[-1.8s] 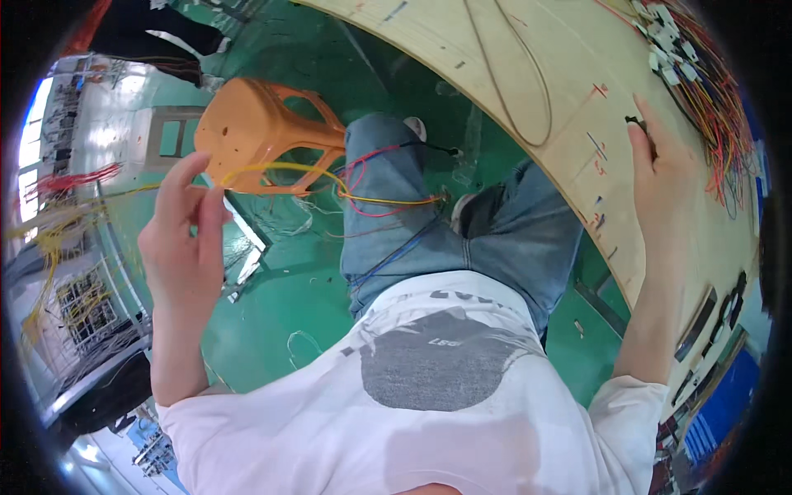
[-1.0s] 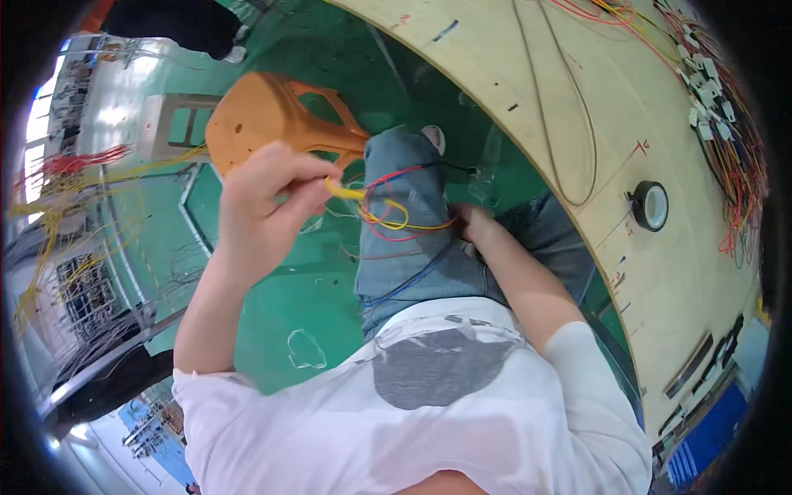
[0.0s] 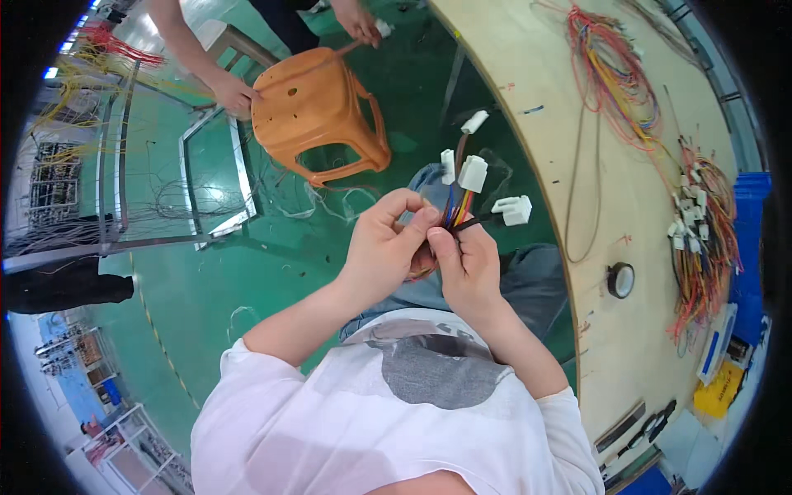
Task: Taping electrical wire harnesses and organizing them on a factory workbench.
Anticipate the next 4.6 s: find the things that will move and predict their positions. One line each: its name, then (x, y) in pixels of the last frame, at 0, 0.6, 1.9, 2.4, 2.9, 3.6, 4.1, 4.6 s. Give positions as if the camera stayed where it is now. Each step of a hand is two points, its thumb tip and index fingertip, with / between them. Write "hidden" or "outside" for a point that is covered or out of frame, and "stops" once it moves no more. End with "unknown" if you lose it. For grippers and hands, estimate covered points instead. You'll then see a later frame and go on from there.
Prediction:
multicolored wire harness with white connectors: (453, 218) (484, 232) (515, 211) (512, 223) (305, 156) (610, 292) (313, 175) (397, 137)
left hand: (429, 213)/(435, 223) (468, 222)/(488, 222) (505, 227)/(516, 234) (528, 237)/(514, 269) (160, 48)/(158, 66) (350, 314)/(366, 297) (95, 134)/(92, 160) (430, 233)/(424, 230)
right hand: (434, 230)/(429, 227) (463, 247)/(465, 253) (543, 153)/(548, 106) (532, 142)/(534, 119) (424, 248)/(446, 274) unknown

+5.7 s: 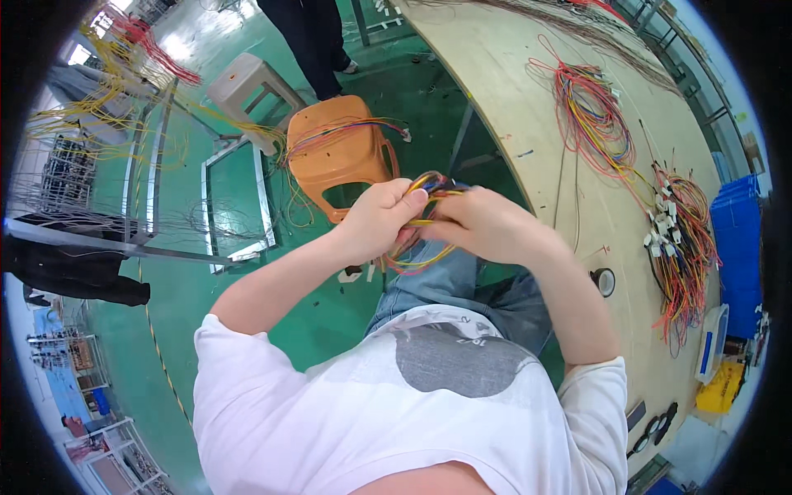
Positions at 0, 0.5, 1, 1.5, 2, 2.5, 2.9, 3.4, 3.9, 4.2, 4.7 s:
multicolored wire harness with white connectors: (418, 223) (415, 252) (285, 182) (408, 207) (274, 164) (400, 200) (433, 254) (425, 198) (429, 196) (437, 195) (462, 191)
left hand: (422, 191)/(415, 211) (430, 212)/(419, 248) (256, 153)/(273, 165) (400, 177)/(402, 206) (208, 155)/(220, 166) (404, 197)/(396, 217) (438, 311)/(447, 288) (428, 169)/(430, 190) (435, 188)/(440, 183) (458, 211)/(452, 189) (487, 231)/(482, 194)
right hand: (433, 230)/(445, 232) (448, 245)/(462, 253) (513, 228)/(519, 241) (432, 199)/(451, 213) (572, 198)/(569, 217) (436, 209)/(450, 210) (461, 266)/(470, 266) (452, 220)/(452, 204) (454, 276)/(458, 265) (465, 223)/(471, 219) (500, 204)/(507, 184)

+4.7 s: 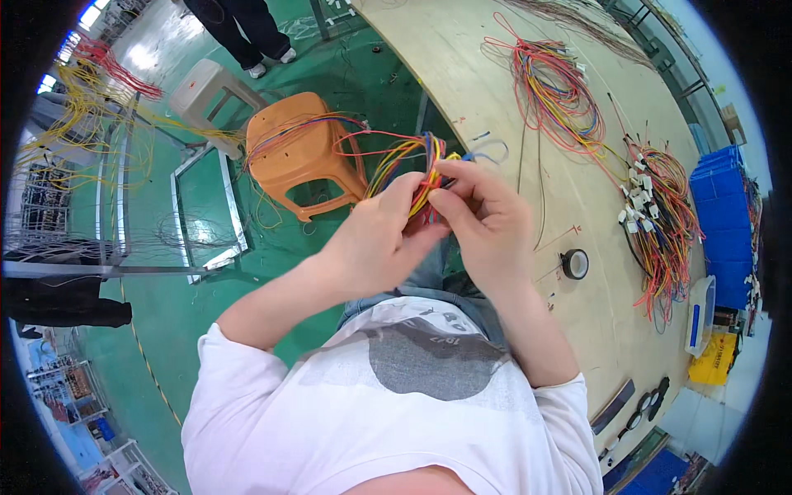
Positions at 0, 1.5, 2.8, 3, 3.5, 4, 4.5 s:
multicolored wire harness with white connectors: (421, 179) (453, 233) (562, 105) stops
multicolored wire harness with white connectors: (297, 125) (297, 125) (297, 125) (297, 125) (320, 130) (402, 272) (472, 307)
left hand: (433, 223)/(425, 184) (499, 258)/(499, 279) (631, 193)/(640, 165) (369, 149)/(356, 123) (328, 134)/(322, 135) (396, 290)/(394, 304) (454, 316)/(456, 322)
right hand: (443, 194)/(450, 171) (650, 183)/(637, 204) (565, 283)/(567, 277) (514, 260)/(516, 252) (498, 242)/(496, 239) (516, 237)/(501, 231) (559, 278)/(556, 261)

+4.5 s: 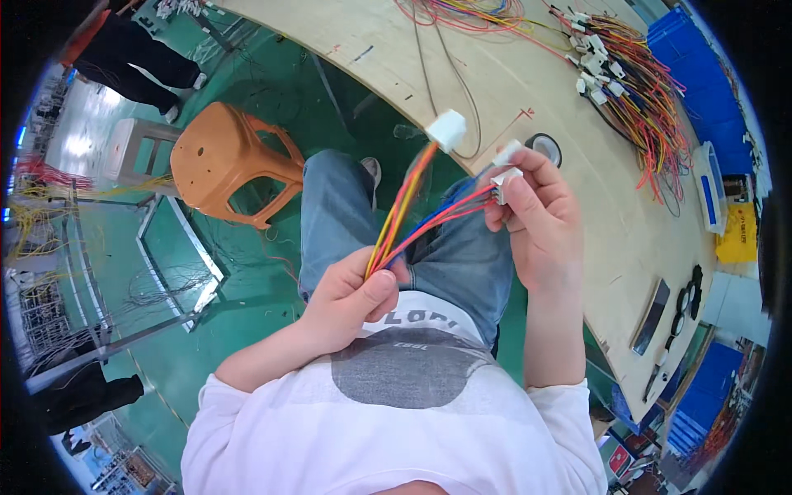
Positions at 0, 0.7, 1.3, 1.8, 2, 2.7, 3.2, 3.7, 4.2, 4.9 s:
black electrical tape roll: (543, 151) (543, 151) (543, 151) (541, 162) (519, 191) (524, 217) (523, 222) (524, 224) (512, 227) (509, 227)
multicolored wire harness with white connectors: (386, 254) (390, 247) (482, 170) (500, 170) (506, 156) (503, 173) (503, 176) (505, 178) (500, 180) (511, 174)
left hand: (389, 273)/(401, 279) (375, 215)/(380, 218) (451, 216)/(474, 208) (480, 195)/(492, 195) (498, 191)/(496, 181) (488, 180)/(480, 176) (489, 178)/(483, 174) (490, 180)/(482, 176) (487, 174)/(477, 171) (499, 172)/(488, 168)
right hand: (513, 173)/(504, 155) (488, 185)/(499, 170) (502, 177)/(513, 165) (540, 194)/(548, 172) (523, 237)/(530, 210) (511, 196)/(510, 212) (511, 197)/(507, 215) (515, 199)/(512, 217) (507, 196)/(505, 215) (518, 193)/(510, 205)

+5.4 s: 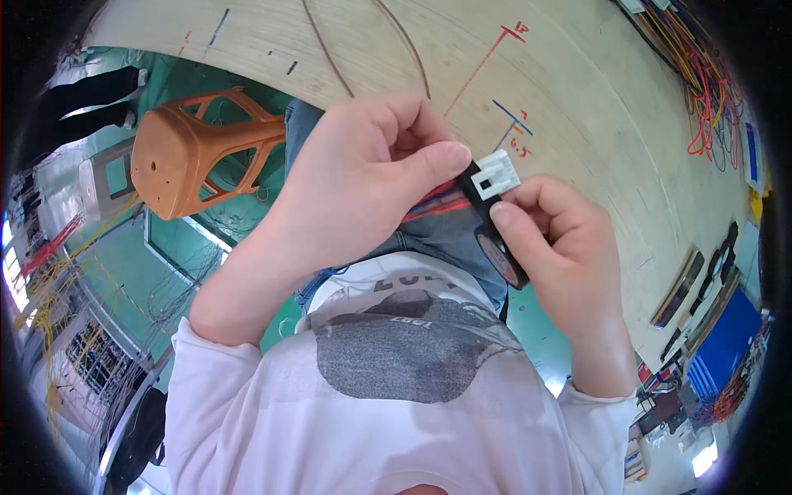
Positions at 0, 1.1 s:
black electrical tape roll: (500, 256) (445, 267)
multicolored wire harness with white connectors: (445, 198) (451, 248)
left hand: (464, 156)/(448, 160) (420, 235)/(410, 235)
right hand: (502, 216)/(499, 220) (467, 254)/(469, 233)

